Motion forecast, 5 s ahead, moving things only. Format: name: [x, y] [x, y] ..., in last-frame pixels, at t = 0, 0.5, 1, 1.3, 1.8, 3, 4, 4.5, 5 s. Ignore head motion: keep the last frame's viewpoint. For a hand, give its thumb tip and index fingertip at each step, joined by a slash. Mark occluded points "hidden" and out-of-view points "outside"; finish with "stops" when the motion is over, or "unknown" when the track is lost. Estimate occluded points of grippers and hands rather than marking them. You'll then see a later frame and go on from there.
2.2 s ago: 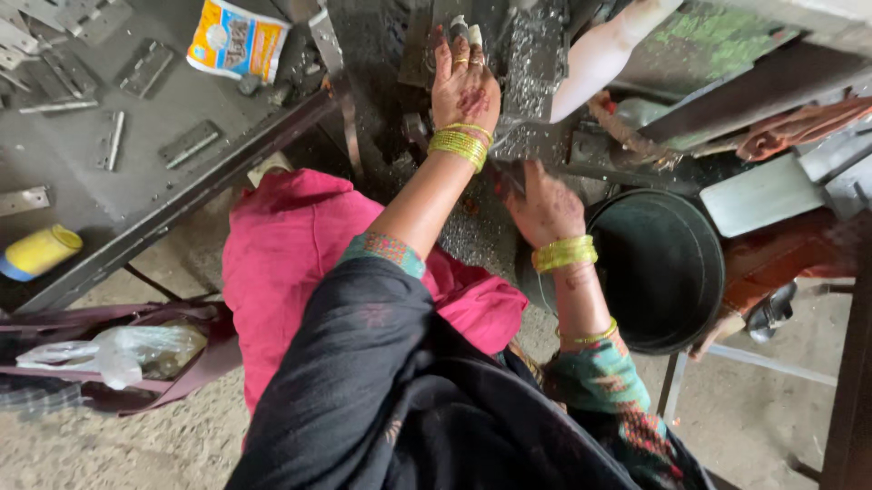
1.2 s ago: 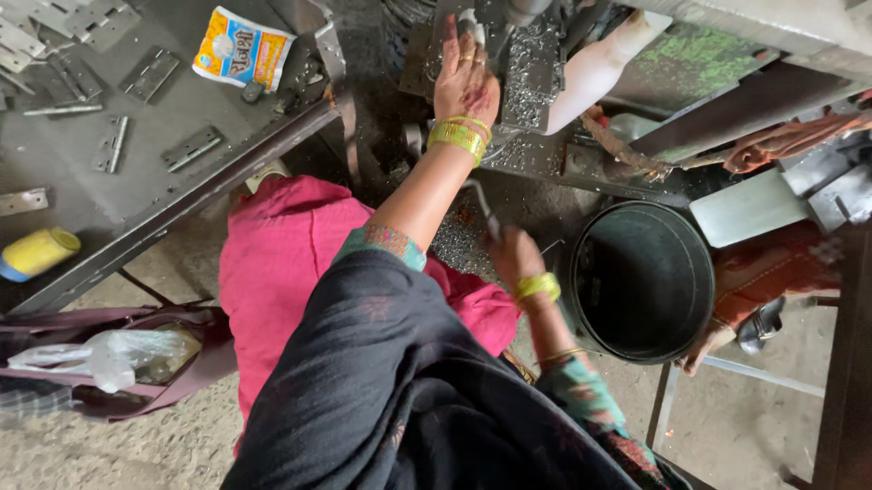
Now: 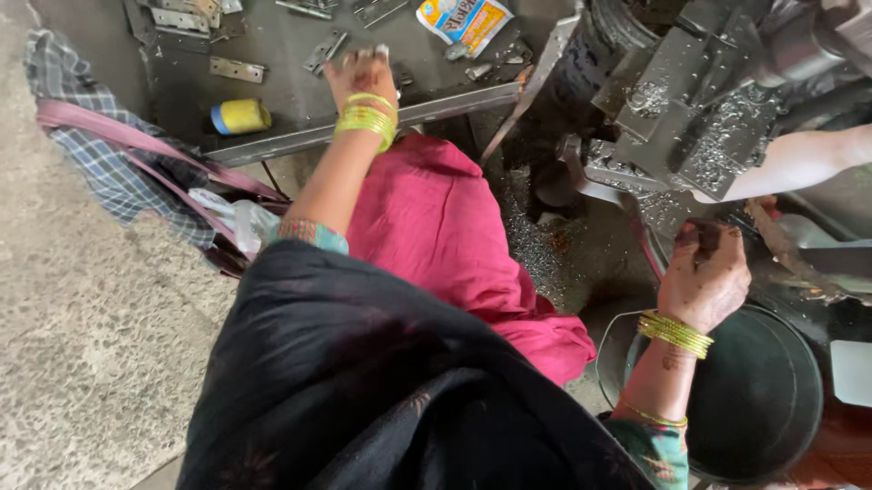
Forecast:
bent metal lever handle: [646, 242] [690, 233] [690, 233] [690, 233] [672, 210] [596, 268] [675, 241] [667, 241] [655, 225]
metal hinge: [438, 87] [514, 91] [565, 193] [576, 177] [677, 131] hidden hidden hidden hidden
left hand: [402, 85]/[392, 51] [502, 100]/[516, 70] [559, 202]/[568, 185] [568, 189]/[579, 175] [653, 137]/[666, 105] [659, 116]/[668, 91] [634, 172]/[656, 158] [647, 153]/[667, 129] [632, 157]/[644, 135]
right hand: [688, 232]/[696, 229] [622, 215]/[643, 189] [568, 225]/[570, 200] [592, 220]/[586, 190] [666, 223]/[686, 209] [579, 281]/[592, 289] [697, 227]/[732, 212] [676, 227]/[696, 221] [660, 240]/[674, 226]

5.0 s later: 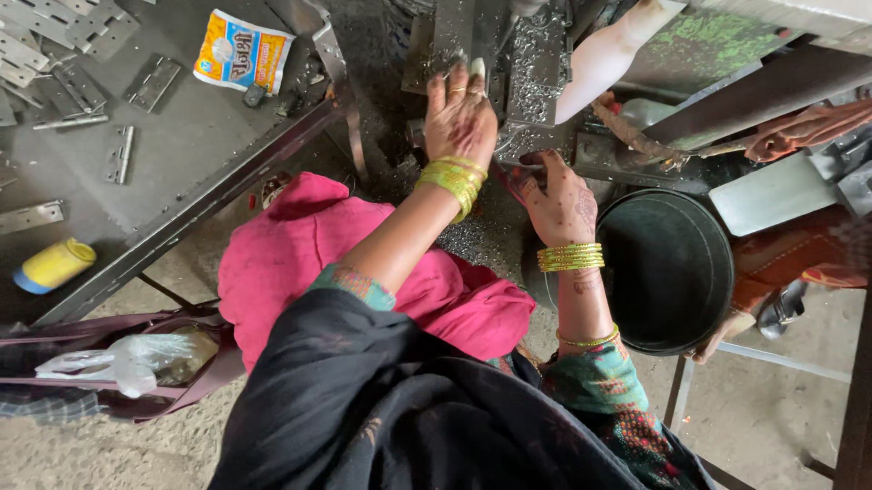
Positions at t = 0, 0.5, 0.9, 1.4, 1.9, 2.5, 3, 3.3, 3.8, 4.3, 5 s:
bent metal lever handle: [504, 174] [493, 221] [494, 223] [493, 218] [516, 191] [511, 186] [506, 181] [506, 176] [492, 222] stops
metal hinge: [151, 82] [151, 82] [151, 82] [151, 82] [151, 82] [199, 128] [496, 75] [491, 32] [496, 39] hidden hidden
left hand: [474, 113]/[475, 88] [479, 90]/[478, 69] [481, 75]/[476, 51] [488, 62]/[481, 29] [214, 116]/[177, 91] [187, 122]/[189, 120] [477, 93]/[479, 61] [472, 116]/[470, 96] [476, 84]/[473, 56] [477, 79]/[475, 56] [478, 58]/[480, 25]
right hand: [524, 179]/[530, 161] [488, 241]/[506, 244] [488, 236]/[504, 241] [488, 242]/[503, 244] [538, 162]/[549, 158] [530, 163]/[540, 162] [524, 172]/[532, 167] [516, 176]/[528, 168] [485, 241]/[499, 245] stops

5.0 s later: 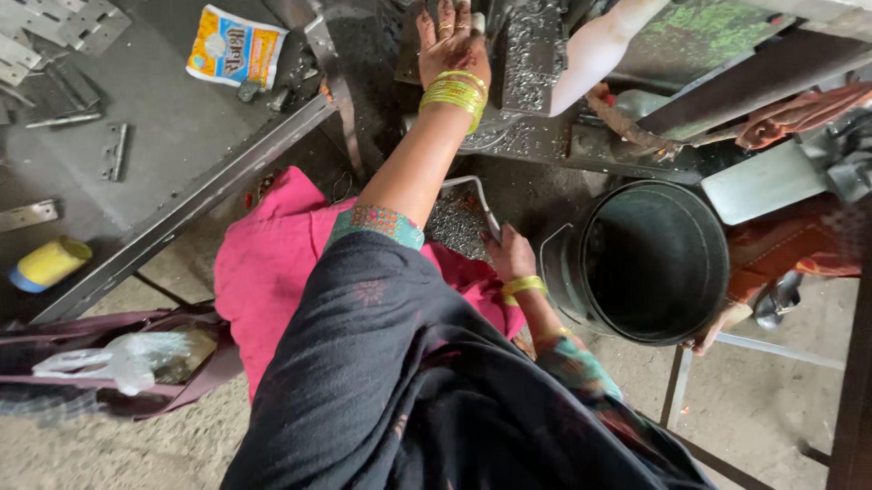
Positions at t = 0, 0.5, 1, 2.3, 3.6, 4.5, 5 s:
bent metal lever handle: [489, 218] [502, 178] [501, 177] [488, 216] [484, 173] [496, 153] [507, 179]
metal hinge: [114, 151] [114, 151] [114, 151] [114, 151] [142, 120] [467, 112] [488, 17]
left hand: [472, 50]/[473, 17] [462, 109]/[473, 83] [478, 84]/[478, 66] [470, 64]/[465, 45] [163, 120]/[146, 102] [449, 96]/[447, 85] [474, 108]/[471, 81]
right hand: [485, 233]/[501, 236] [519, 167]/[536, 146] [521, 173]/[527, 155] [481, 232]/[498, 230] [504, 178]/[508, 160] [486, 149]/[519, 98] [521, 199]/[530, 195]

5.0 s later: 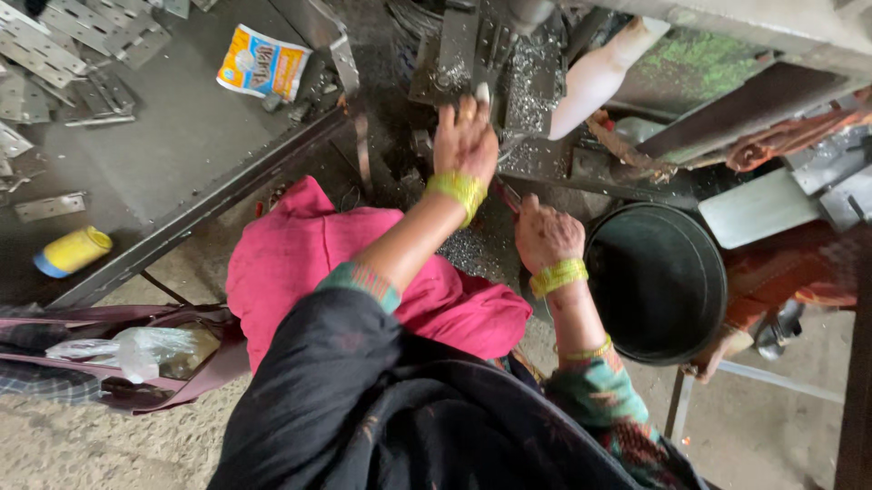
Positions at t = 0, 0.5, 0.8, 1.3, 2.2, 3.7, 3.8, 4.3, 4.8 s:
bent metal lever handle: [510, 197] [496, 231] [497, 231] [494, 235] [493, 232] [493, 225] [493, 229] [495, 224] [499, 220]
left hand: [481, 130]/[478, 106] [484, 95]/[481, 78] [484, 91]/[479, 62] [480, 94]/[479, 68] [480, 73]/[483, 46] [478, 101]/[478, 76] [474, 105]/[471, 101] [475, 97]/[477, 96] [468, 88]/[472, 62]
right hand: [523, 216]/[531, 213] [489, 248]/[507, 252] [492, 245]/[505, 250] [489, 245]/[504, 250] [486, 250]/[500, 256] [496, 239]/[512, 242] [485, 250]/[502, 255] [490, 242]/[505, 244] [494, 239]/[513, 245]

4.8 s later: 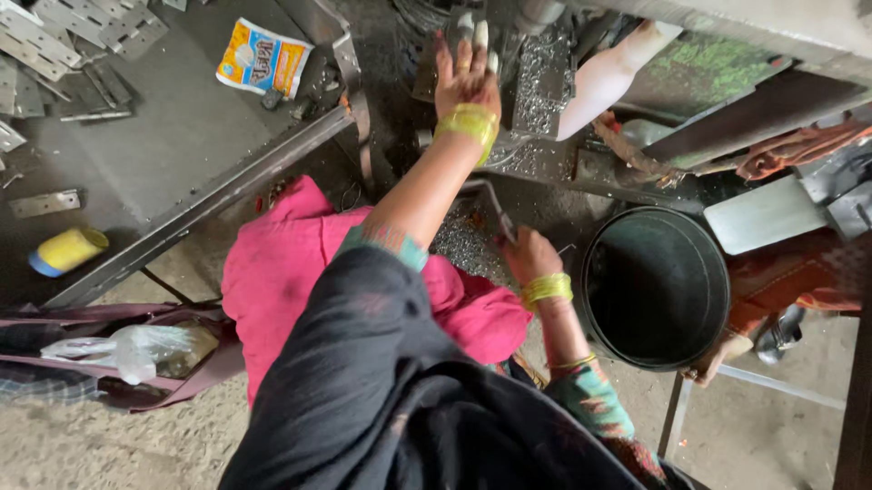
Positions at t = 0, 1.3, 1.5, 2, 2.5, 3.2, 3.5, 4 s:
bent metal lever handle: [503, 220] [496, 188] [526, 175] [519, 176] [502, 196] [495, 234] [508, 213] [501, 225]
left hand: [473, 85]/[478, 59] [167, 130]/[165, 108] [254, 147]/[259, 115] [484, 142]/[499, 109] [481, 96]/[479, 65] [487, 87]/[485, 48] [496, 81]/[487, 41] [480, 71]/[481, 39]
right hand: [497, 239]/[516, 246] [517, 186]/[527, 176] [439, 195]/[441, 163] [538, 188]/[549, 181] [518, 223]/[526, 216] [490, 247]/[506, 256] [502, 240]/[518, 246] [498, 245]/[511, 252]

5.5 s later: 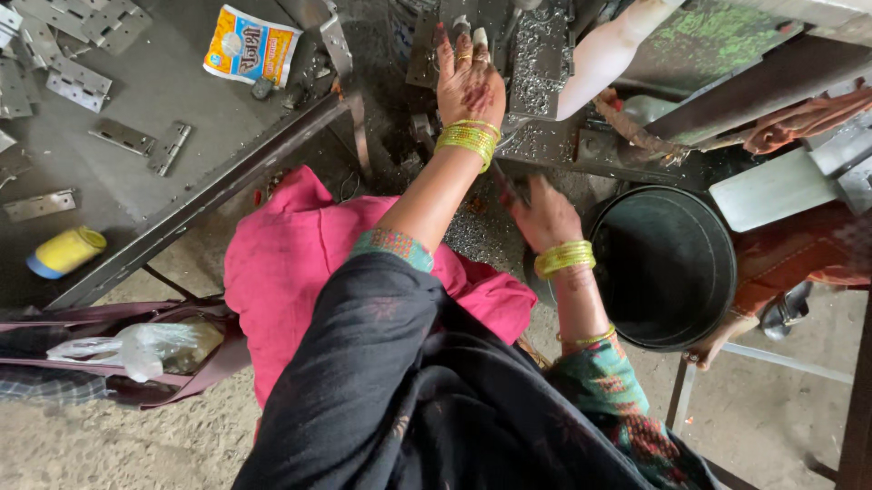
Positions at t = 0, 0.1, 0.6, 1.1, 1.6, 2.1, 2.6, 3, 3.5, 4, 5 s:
bent metal lever handle: [504, 185] [501, 206] [498, 215] [497, 219] [519, 193] [539, 151] [539, 151] [515, 181] [508, 194] [505, 208] [498, 218]
metal hinge: [169, 147] [169, 147] [169, 147] [169, 147] [167, 153] [329, 111] [451, 122] hidden hidden hidden hidden
left hand: [481, 76]/[479, 50] [485, 73]/[481, 51] [480, 65]/[477, 39] [489, 50]/[489, 13] [251, 121]/[244, 105] [337, 119]/[337, 98] [450, 121]/[453, 99] [487, 106]/[484, 91] [483, 91]/[485, 76] [478, 83]/[477, 63] [487, 41]/[484, 14]
right hand: [507, 204]/[528, 196] [493, 225]/[514, 228] [497, 230]/[512, 235] [494, 232]/[509, 234] [531, 186]/[543, 170] [455, 190]/[460, 151] [481, 158]/[493, 118] [527, 200]/[538, 194] [513, 219]/[524, 211] [502, 232]/[514, 236] [494, 233]/[513, 239]

